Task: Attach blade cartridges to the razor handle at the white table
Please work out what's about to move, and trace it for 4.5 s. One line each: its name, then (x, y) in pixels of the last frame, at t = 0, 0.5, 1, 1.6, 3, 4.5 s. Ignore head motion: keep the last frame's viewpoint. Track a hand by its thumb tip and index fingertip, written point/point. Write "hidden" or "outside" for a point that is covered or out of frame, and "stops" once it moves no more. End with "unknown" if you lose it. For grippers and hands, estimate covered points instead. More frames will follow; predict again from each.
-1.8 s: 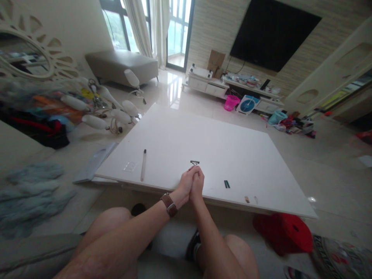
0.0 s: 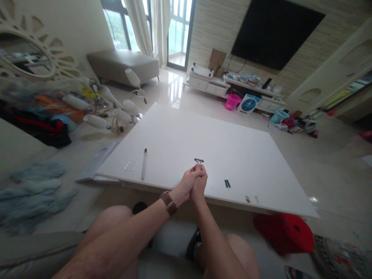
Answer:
left hand: (204, 173)/(203, 170) (203, 173)/(203, 171) (203, 168)/(202, 170) (195, 159)/(194, 157) stops

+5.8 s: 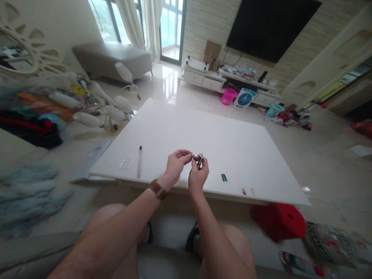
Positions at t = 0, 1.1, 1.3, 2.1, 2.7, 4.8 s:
razor handle: (199, 163) (202, 170) (207, 174) (224, 178) (230, 178) (188, 174)
dark green blade cartridge: (194, 157) (198, 167) (203, 171) (219, 179) (227, 178) (236, 179)
white toothbrush with dark head: (139, 162) (139, 162) (139, 162) (139, 162) (139, 162) (170, 159)
left hand: (193, 155)/(190, 153) (196, 164)/(197, 161) (197, 170)/(202, 166) (196, 167)/(199, 165) (196, 168)/(199, 166) (180, 172)/(177, 170)
right hand: (195, 159)/(195, 158) (197, 167)/(196, 168) (203, 172)/(201, 172) (222, 177)/(222, 177) (229, 178)/(230, 178) (189, 178)/(188, 173)

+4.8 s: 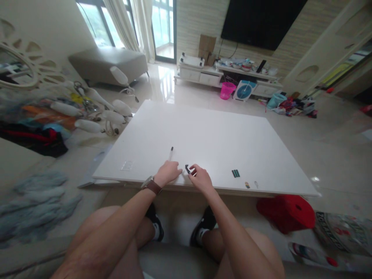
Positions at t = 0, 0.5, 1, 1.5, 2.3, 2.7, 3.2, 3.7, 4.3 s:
razor handle: (189, 171) (191, 168) (161, 157) (163, 162) (159, 164) stops
left hand: (181, 170)/(178, 168) (191, 175)/(190, 172) (156, 164)/(159, 162) (158, 167)/(160, 164) (197, 167)/(207, 169) unknown
right hand: (190, 175)/(189, 170) (187, 167)/(193, 162) (185, 173)/(187, 163) (188, 171)/(188, 163) (188, 176)/(191, 175) (194, 173)/(194, 176) (195, 167)/(194, 175) (193, 167)/(189, 172) (196, 168)/(193, 175)

